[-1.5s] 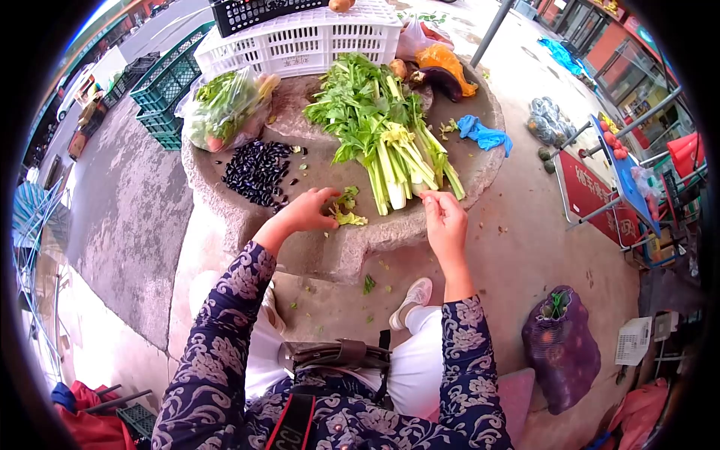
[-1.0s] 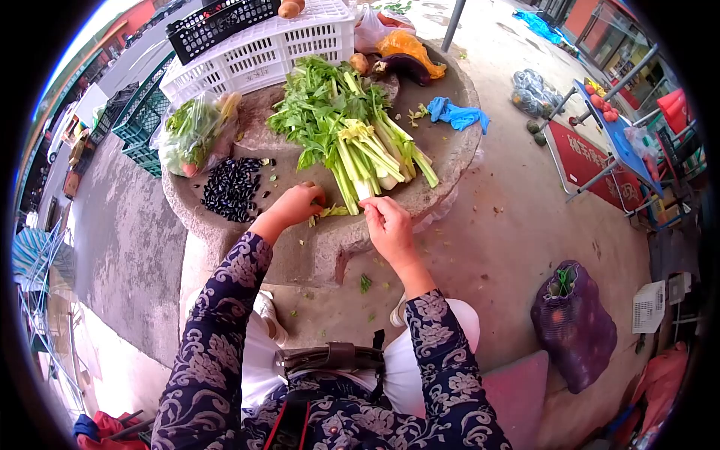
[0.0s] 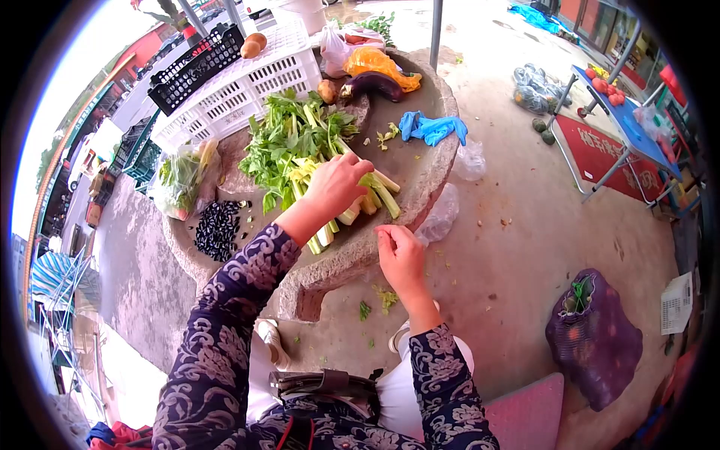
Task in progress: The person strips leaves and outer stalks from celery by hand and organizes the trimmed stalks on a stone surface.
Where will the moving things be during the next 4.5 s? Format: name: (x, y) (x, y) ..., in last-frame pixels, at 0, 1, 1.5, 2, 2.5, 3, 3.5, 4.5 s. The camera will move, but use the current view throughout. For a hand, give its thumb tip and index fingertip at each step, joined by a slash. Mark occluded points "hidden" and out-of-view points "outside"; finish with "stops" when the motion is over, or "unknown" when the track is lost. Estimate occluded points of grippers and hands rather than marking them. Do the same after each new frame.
small pale celery leaf scraps: (388, 135) (388, 135) (388, 135) (388, 135) (388, 135) (388, 135) (396, 131) (330, 284)
small yellowish celery sprig: hidden (365, 160) (349, 191) (344, 164) (342, 165) (357, 144) hidden hidden
left hand: (365, 187)/(368, 170) (353, 172)/(353, 169) (345, 190)/(345, 194) (334, 154)/(345, 160) (337, 156)/(344, 161) (347, 150)/(354, 143) (392, 136)/(398, 120) (338, 295)/(344, 290)
right hand: (383, 233)/(381, 229) (361, 223)/(387, 192) (361, 224)/(376, 194) (359, 214)/(371, 205) (350, 204)/(361, 203) (340, 207)/(351, 187) (366, 212)/(377, 198) (429, 207)/(424, 209)

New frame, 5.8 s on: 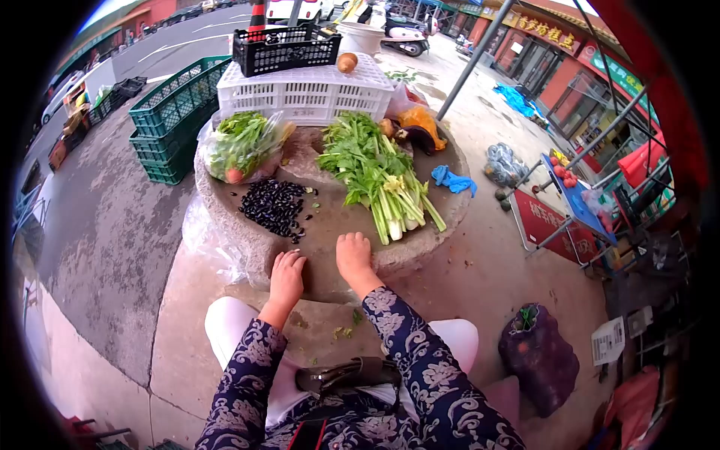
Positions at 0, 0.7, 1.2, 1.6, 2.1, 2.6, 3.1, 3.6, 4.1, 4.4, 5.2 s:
left hand: (297, 269)/(304, 257) (373, 328)/(381, 320) (381, 332)/(383, 326) (388, 335)/(387, 333) (389, 331)/(387, 327) (383, 283)/(386, 266) (382, 274)/(381, 252) unknown
right hand: (344, 246)/(345, 242) (386, 324)/(389, 320) (386, 329)/(387, 326) (394, 337)/(394, 335) (395, 331)/(393, 329) (411, 302)/(408, 301) (419, 267)/(423, 261) (399, 291)/(403, 287) (419, 222)/(422, 217) (412, 192)/(415, 187) (436, 183)/(436, 185)

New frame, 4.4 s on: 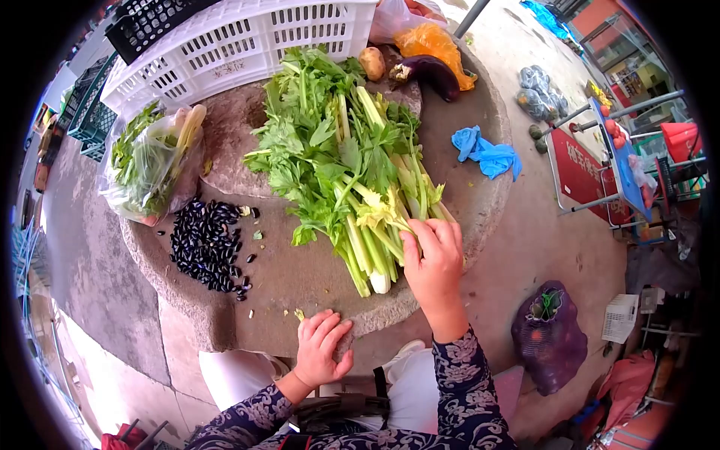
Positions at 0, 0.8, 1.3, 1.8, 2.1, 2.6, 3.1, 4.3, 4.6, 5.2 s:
thin celery stalk with pale leaves: (396, 224) (412, 232) (455, 193) (458, 205) (480, 192) (466, 203) (466, 203) hidden hidden hidden
left hand: (350, 351)/(348, 324) (418, 215)/(442, 224) (516, 183)/(509, 199) (433, 156)/(434, 154) (407, 167)/(396, 169) (210, 242)/(224, 234) (286, 276)/(277, 237) (688, 225)/(688, 207) (695, 174)/(685, 157) unknown
right hand: (409, 232)/(416, 220) (455, 246)/(456, 246) (519, 198)/(510, 198) (573, 176)/(567, 174) (557, 173)/(547, 176) (443, 237)/(429, 233) (519, 244)/(497, 237) (685, 263)/(679, 259) unknown

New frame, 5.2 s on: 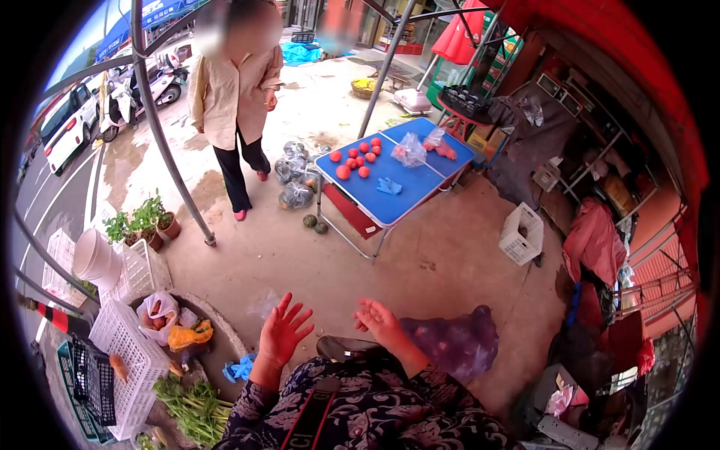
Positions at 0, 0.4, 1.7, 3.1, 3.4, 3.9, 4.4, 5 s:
left hand: (273, 308)/(289, 294) (285, 293)/(305, 283) (367, 327)/(384, 316) (357, 313)/(376, 318) (346, 323)/(356, 324) (362, 333)/(368, 333) (367, 334)/(372, 326) (368, 332)/(368, 312)
right hand: (359, 313)/(356, 303) (352, 297)/(346, 289) (406, 348)/(398, 338) (416, 364)/(419, 358) (430, 383)/(436, 380) (429, 372)/(432, 366) (510, 343)/(536, 339) (509, 338)/(532, 331)

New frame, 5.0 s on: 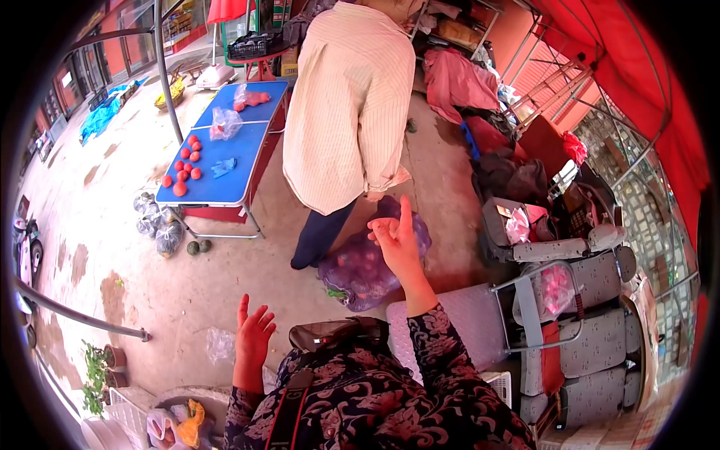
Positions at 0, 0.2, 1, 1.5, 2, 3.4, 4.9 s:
left hand: (254, 314)/(246, 296) (255, 314)/(246, 297) (213, 327)/(207, 312) (190, 330)/(187, 317) (190, 331)/(187, 317) (199, 337)/(199, 319) (291, 218)/(293, 212)
right hand: (375, 223)/(403, 198) (370, 225)/(397, 199) (304, 250)/(322, 222) (279, 269)/(299, 241) (276, 280)/(299, 252) (300, 301)/(323, 272) (355, 219)/(359, 214)

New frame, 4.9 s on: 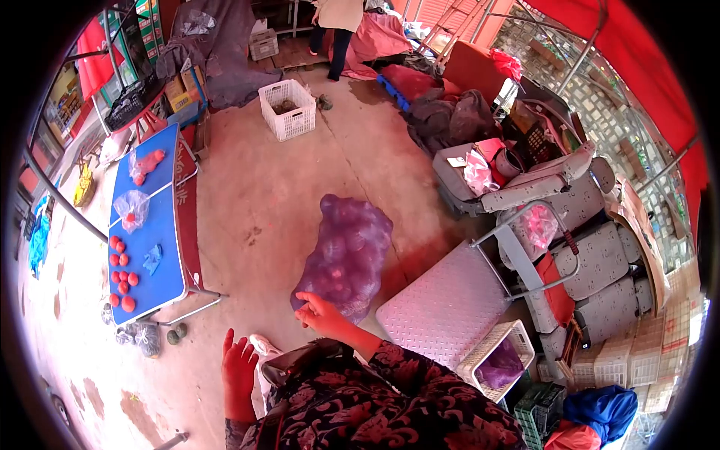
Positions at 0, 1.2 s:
left hand: (232, 346)/(230, 330) (222, 104)/(225, 105)
right hand: (296, 313)/(298, 296) (248, 107)/(250, 108)

